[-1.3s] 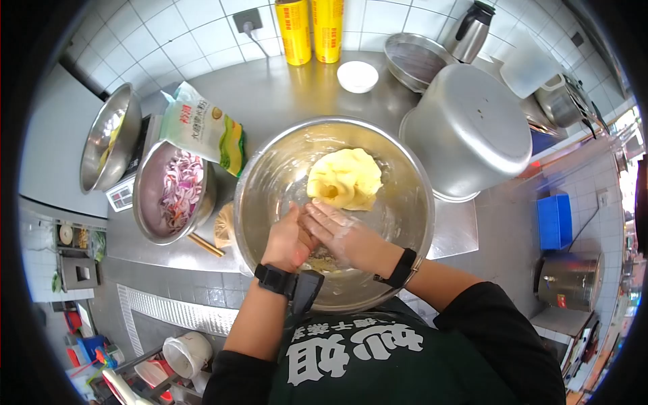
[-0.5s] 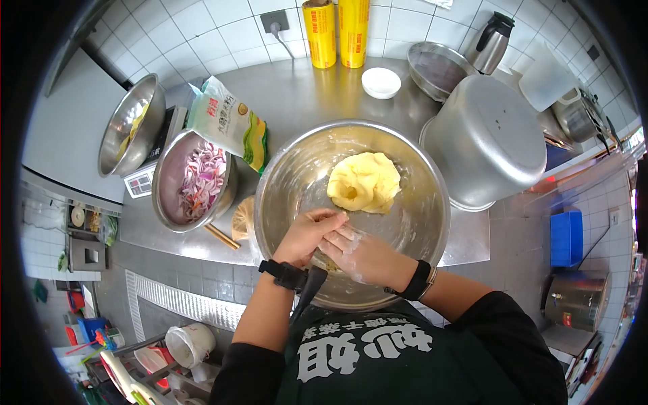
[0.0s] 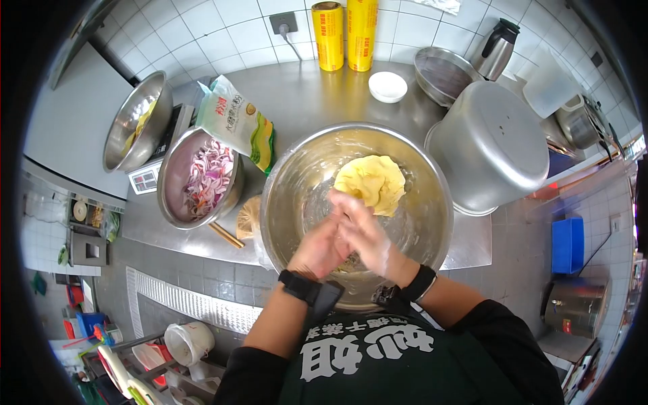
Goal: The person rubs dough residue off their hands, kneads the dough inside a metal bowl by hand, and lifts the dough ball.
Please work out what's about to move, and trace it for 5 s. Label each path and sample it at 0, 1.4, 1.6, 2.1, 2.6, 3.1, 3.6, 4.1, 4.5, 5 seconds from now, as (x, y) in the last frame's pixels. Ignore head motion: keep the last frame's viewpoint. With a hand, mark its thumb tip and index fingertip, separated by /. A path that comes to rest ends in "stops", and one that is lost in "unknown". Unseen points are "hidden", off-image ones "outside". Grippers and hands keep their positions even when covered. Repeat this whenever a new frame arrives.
left hand: (333, 203)/(356, 203) (315, 192)/(325, 186) (311, 186)/(331, 186) (320, 198)/(333, 204) (321, 203)/(331, 201) (324, 207)/(327, 199) (332, 215)/(324, 192) (332, 216)/(325, 187) (333, 216)/(323, 183) (330, 212)/(327, 191)
right hand: (343, 227)/(330, 198) (357, 175)/(330, 186) (345, 194)/(321, 194) (343, 225)/(331, 204) (345, 198)/(345, 207) (346, 205)/(341, 205) (349, 210)/(343, 207) (347, 219)/(339, 212) (348, 216)/(341, 210) (356, 206)/(350, 206)

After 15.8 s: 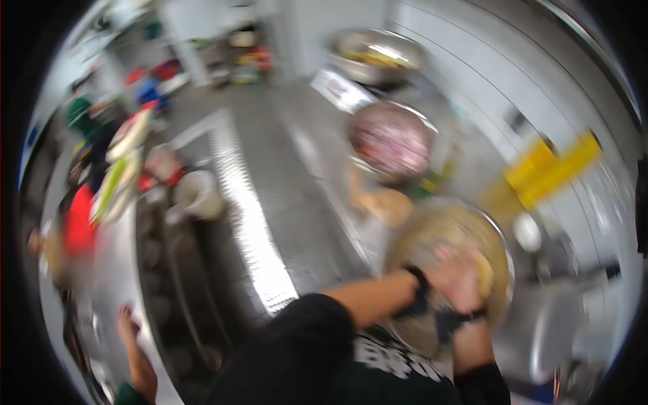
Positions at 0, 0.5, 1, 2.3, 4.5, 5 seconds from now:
yellow dough ball: (480, 273) (480, 273) hidden (462, 274) hidden hidden
left hand: (461, 263)/(466, 250) (480, 256)/(458, 220) (481, 266)/(463, 238) (462, 257)/(456, 233) unknown
right hand: (475, 249)/(452, 243) (504, 233)/(470, 212) (507, 242)/(470, 222) (470, 267)/(468, 263) unknown

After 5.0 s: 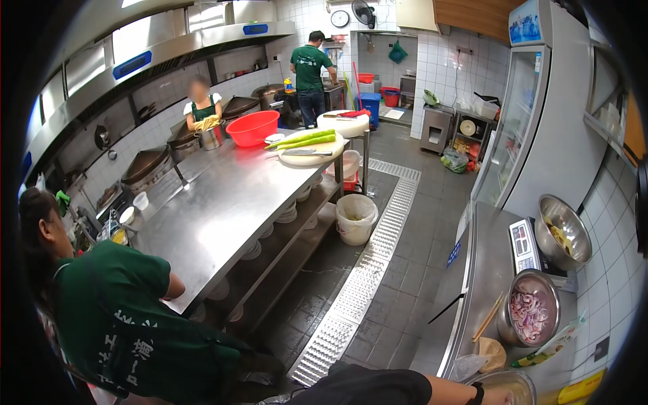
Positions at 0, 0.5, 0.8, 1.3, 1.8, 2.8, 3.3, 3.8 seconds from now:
large steel mixing bowl: (502, 393) (502, 393) outside outside outside outside outside outside

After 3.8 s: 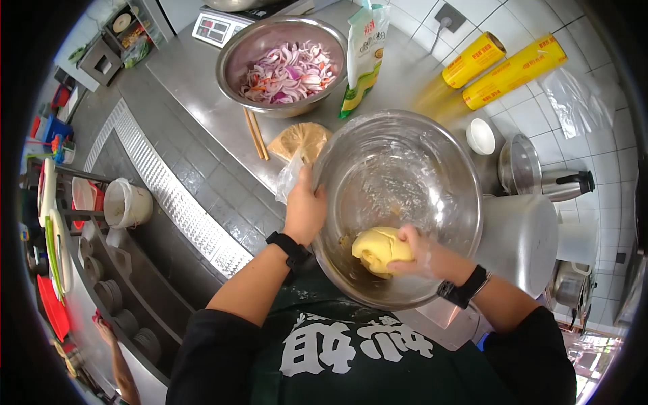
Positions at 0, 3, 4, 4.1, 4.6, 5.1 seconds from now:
yellow dough ball: (383, 250) (363, 162) (365, 210) (365, 206) (362, 211) (347, 213)
large steel mixing bowl: (397, 210) (342, 155) (394, 182) (394, 183) (394, 190) (404, 190)
left hand: (321, 186)/(314, 163) (325, 176)/(320, 160) (316, 180)/(307, 163) (316, 179)/(307, 161) (315, 177)/(304, 157) (321, 158)/(318, 167)
right hand: (390, 267)/(398, 241) (378, 177)/(377, 153) (370, 230)/(380, 210) (364, 224)/(374, 205) (357, 188)/(359, 171) (337, 216)/(326, 189)

